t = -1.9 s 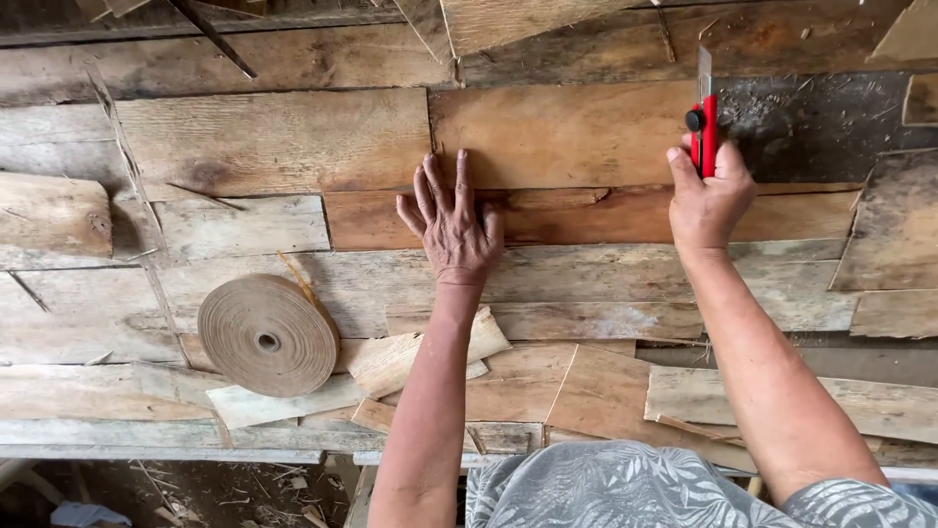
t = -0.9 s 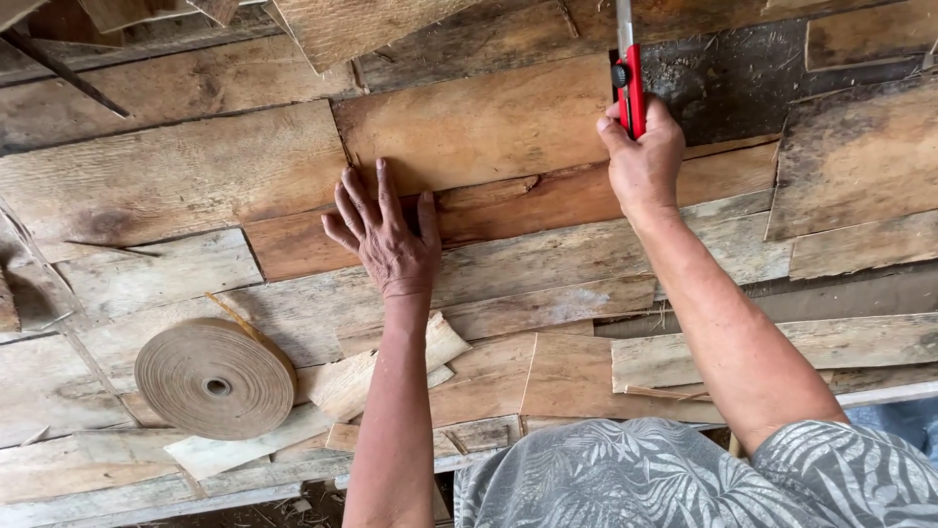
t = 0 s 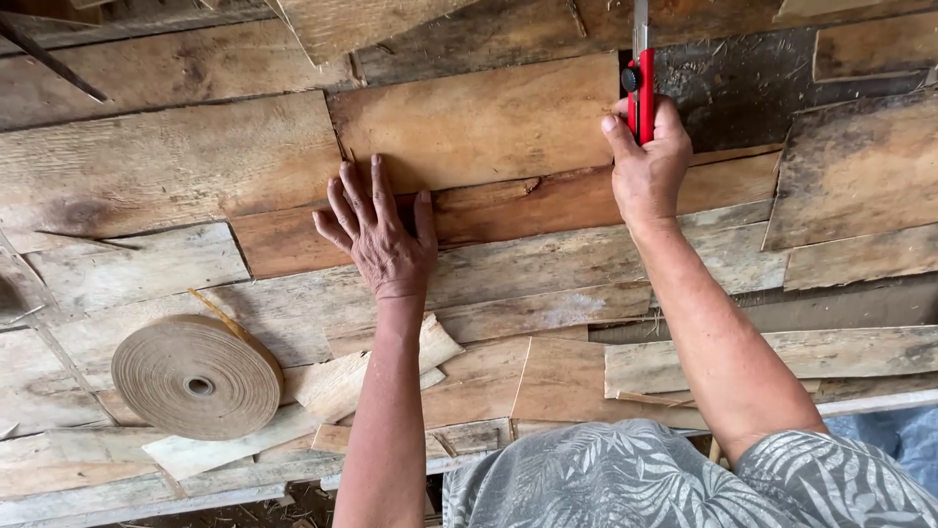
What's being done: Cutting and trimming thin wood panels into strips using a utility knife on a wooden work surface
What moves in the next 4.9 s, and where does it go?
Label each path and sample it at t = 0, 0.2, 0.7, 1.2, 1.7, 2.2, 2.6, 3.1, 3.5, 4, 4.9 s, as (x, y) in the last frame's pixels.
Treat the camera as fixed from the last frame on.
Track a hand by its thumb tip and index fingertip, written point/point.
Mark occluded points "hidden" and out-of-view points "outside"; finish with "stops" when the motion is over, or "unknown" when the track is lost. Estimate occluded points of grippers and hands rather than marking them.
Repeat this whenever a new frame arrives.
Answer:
red utility knife: (642, 85) (634, 81) (622, 81) (616, 85) (641, 74) (634, 74) (634, 73) (632, 81) (634, 84) (640, 78) (637, 77)
left hand: (421, 193)/(373, 160) (423, 194)/(374, 160) (402, 196)/(376, 160) (446, 199)/(373, 159) (457, 202)/(376, 160) (454, 203)/(377, 159) (450, 201)/(376, 160) (451, 202)/(373, 161) (451, 201)/(375, 161) (451, 199)/(375, 160) (417, 194)/(378, 157)

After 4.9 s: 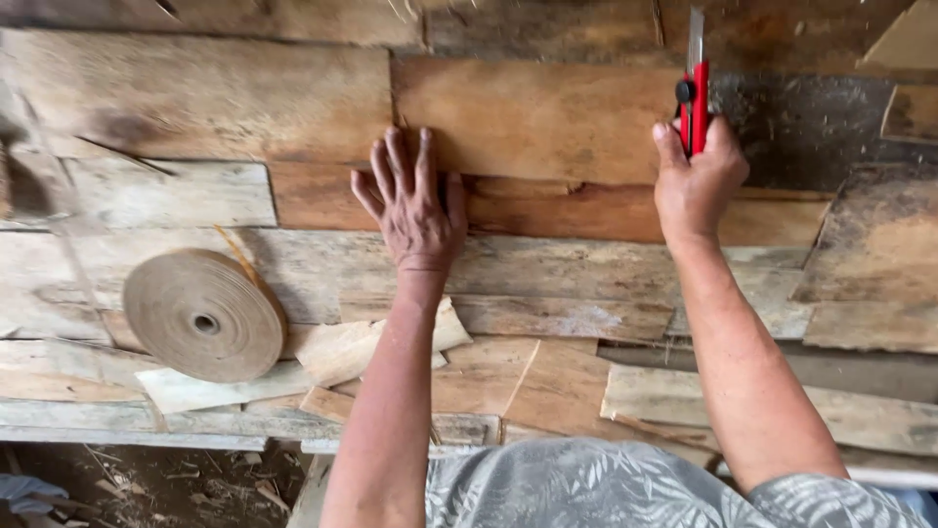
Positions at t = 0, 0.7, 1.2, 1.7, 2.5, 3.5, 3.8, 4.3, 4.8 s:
red utility knife: (696, 98) (694, 103) (692, 107) (678, 119) (672, 123) (687, 49) (688, 45) (695, 51) (683, 69)
left hand: (454, 173)/(423, 128) (456, 172)/(423, 127) (456, 171)/(424, 127) (457, 172)/(425, 126) (457, 169)/(426, 126) (456, 174)/(426, 132) (456, 174)/(425, 133) (474, 173)/(425, 131) (478, 178)/(424, 133)
right hand: (659, 124)/(681, 128) (654, 131)/(676, 123) (655, 129)/(677, 137) (655, 135)/(677, 132) (653, 135)/(675, 133) (672, 64)/(693, 92) (666, 61)/(697, 91) (678, 67)/(695, 85) (674, 90)/(692, 85)

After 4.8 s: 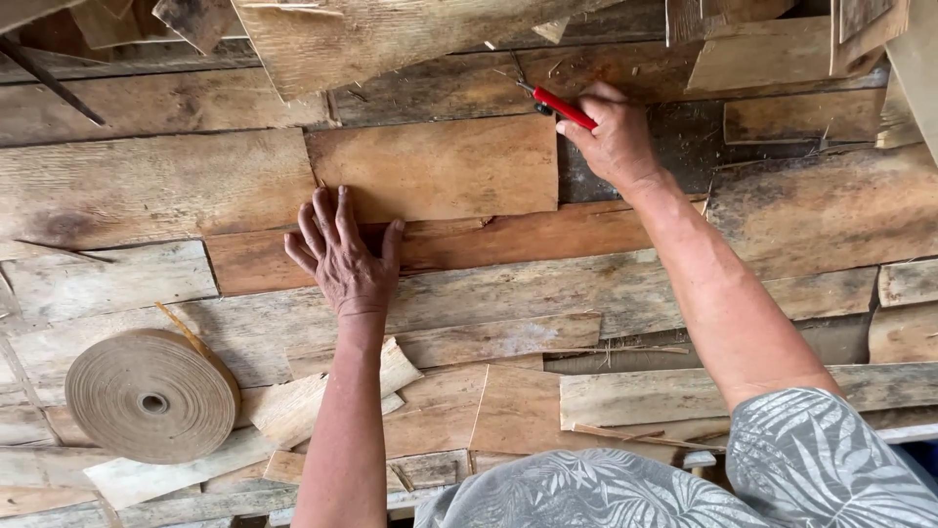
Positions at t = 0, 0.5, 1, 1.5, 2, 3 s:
red utility knife: (560, 107) (560, 104) (560, 107) (561, 110) (585, 147) (436, 220)
wide tan veneer panel: (435, 170) (435, 169) (442, 165) (455, 163) (447, 168) (440, 162)
left hand: (397, 222)/(340, 189) (399, 218)/(345, 190) (418, 176)/(428, 134) (436, 169)/(450, 130) (443, 186)/(448, 130) (439, 192)/(450, 139)
right hand: (557, 125)/(570, 118) (556, 124)/(570, 116) (556, 122)/(573, 118) (562, 126)/(566, 108) (578, 154)/(572, 132) (495, 208)/(434, 215)

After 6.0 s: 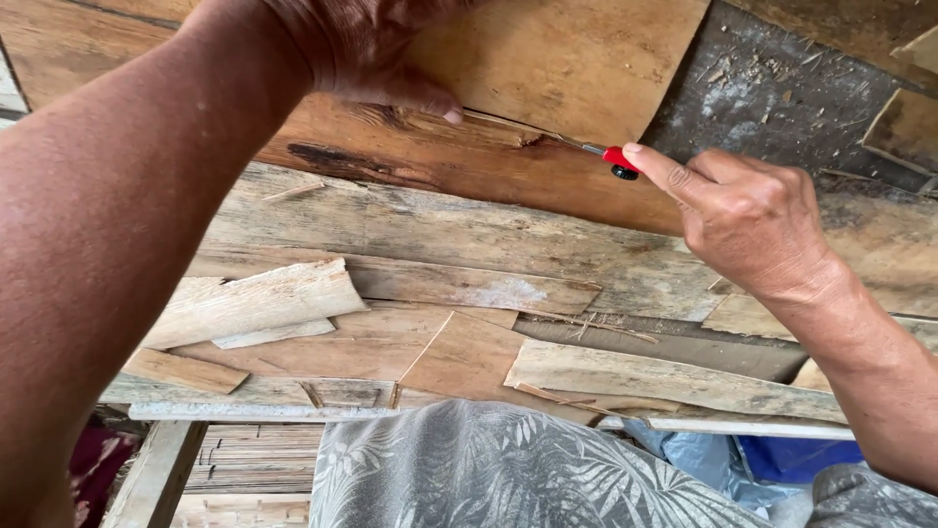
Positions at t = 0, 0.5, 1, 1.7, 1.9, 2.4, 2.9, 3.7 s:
red utility knife: (623, 158) (689, 178) (652, 141) (707, 346) (742, 276) (688, 172) (710, 197) (759, 225)
wide tan veneer panel: hidden hidden hidden (493, 17) (498, 24) (505, 37) stops
right hand: (727, 187)/(632, 146) (750, 196)/(703, 167) (654, 133)/(660, 126) (693, 354)/(702, 327) (730, 276)/(743, 272) (677, 180)/(697, 179) (698, 197)/(697, 207) (731, 228)/(763, 220)

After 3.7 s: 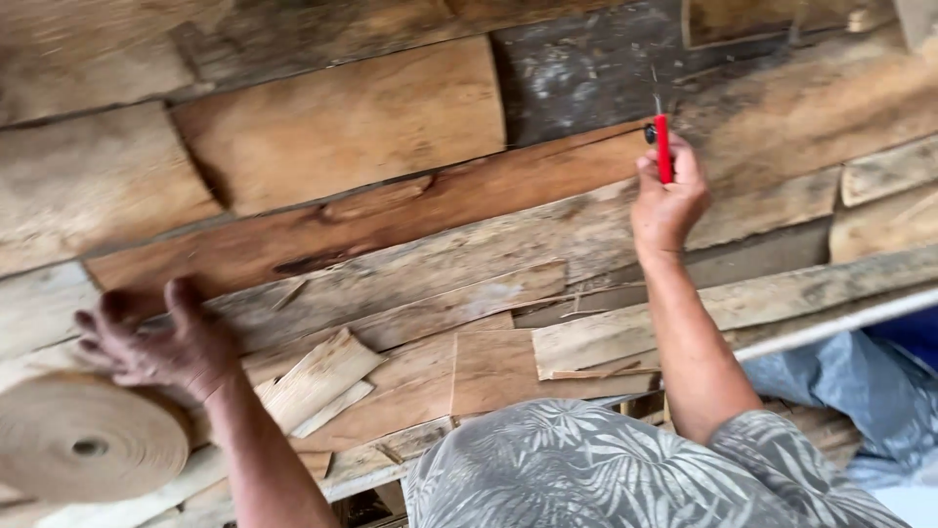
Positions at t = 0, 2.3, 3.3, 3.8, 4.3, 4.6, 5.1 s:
red utility knife: (661, 144) (636, 190) (499, 265) (559, 330) (615, 330) (590, 334) (516, 290)
narrow veneer strip with white patch: (432, 315) (432, 315) (397, 316) (450, 362) (510, 353) (486, 371) (486, 371)
curled pale veneer scrap: (315, 381) (315, 381) (301, 377) (315, 410) (335, 404) stops
left hand: (173, 281)/(99, 296) (176, 312)/(142, 308) (339, 391)/(267, 348) (357, 442)/(301, 394) (298, 351)/(251, 300) (301, 350)/(248, 275) (294, 339)/(244, 282)
right hand: (643, 158)/(660, 139) (613, 186)/(636, 205) (518, 271)/(521, 271) (563, 331)/(577, 341) (626, 336)/(628, 349) (595, 334)/(595, 332) (539, 283)/(536, 290)

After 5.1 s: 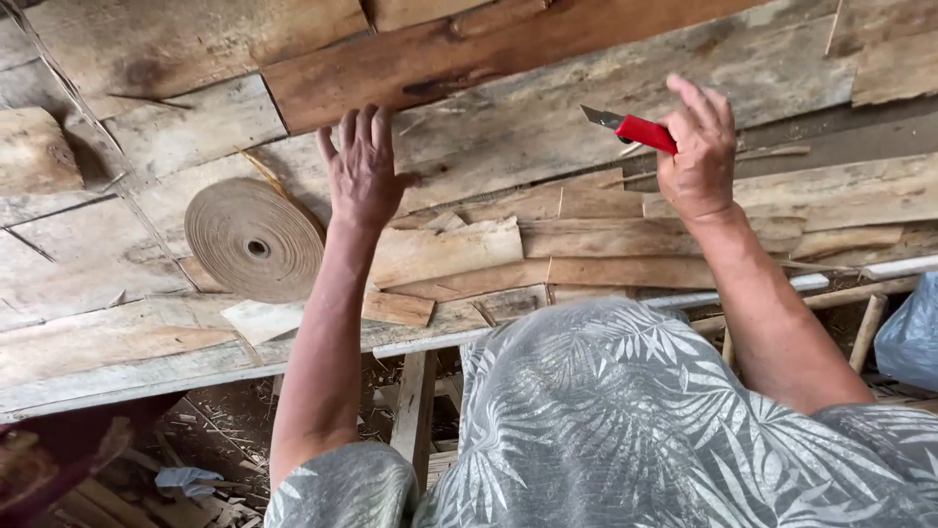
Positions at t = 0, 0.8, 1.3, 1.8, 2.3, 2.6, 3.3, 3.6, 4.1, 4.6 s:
red utility knife: (640, 132) (607, 91) (611, 96) (620, 115) (640, 128) (632, 124) (619, 113) (621, 109) (619, 86) (614, 79)
left hand: (419, 181)/(386, 110) (419, 183)/(389, 106) (437, 160)/(389, 114) (442, 176)/(393, 135) (405, 150)/(359, 132) (407, 159)/(367, 141) (413, 143)/(366, 130) (424, 137)/(377, 121) (421, 155)/(369, 116) (429, 126)/(363, 104)
right hand: (668, 123)/(664, 130) (623, 69)/(624, 74) (627, 70)/(622, 75) (628, 90)/(627, 98) (650, 114)/(644, 105) (631, 106)/(639, 105) (628, 101)/(631, 91) (640, 106)/(636, 91) (636, 72)/(628, 67) (618, 78)/(625, 64)

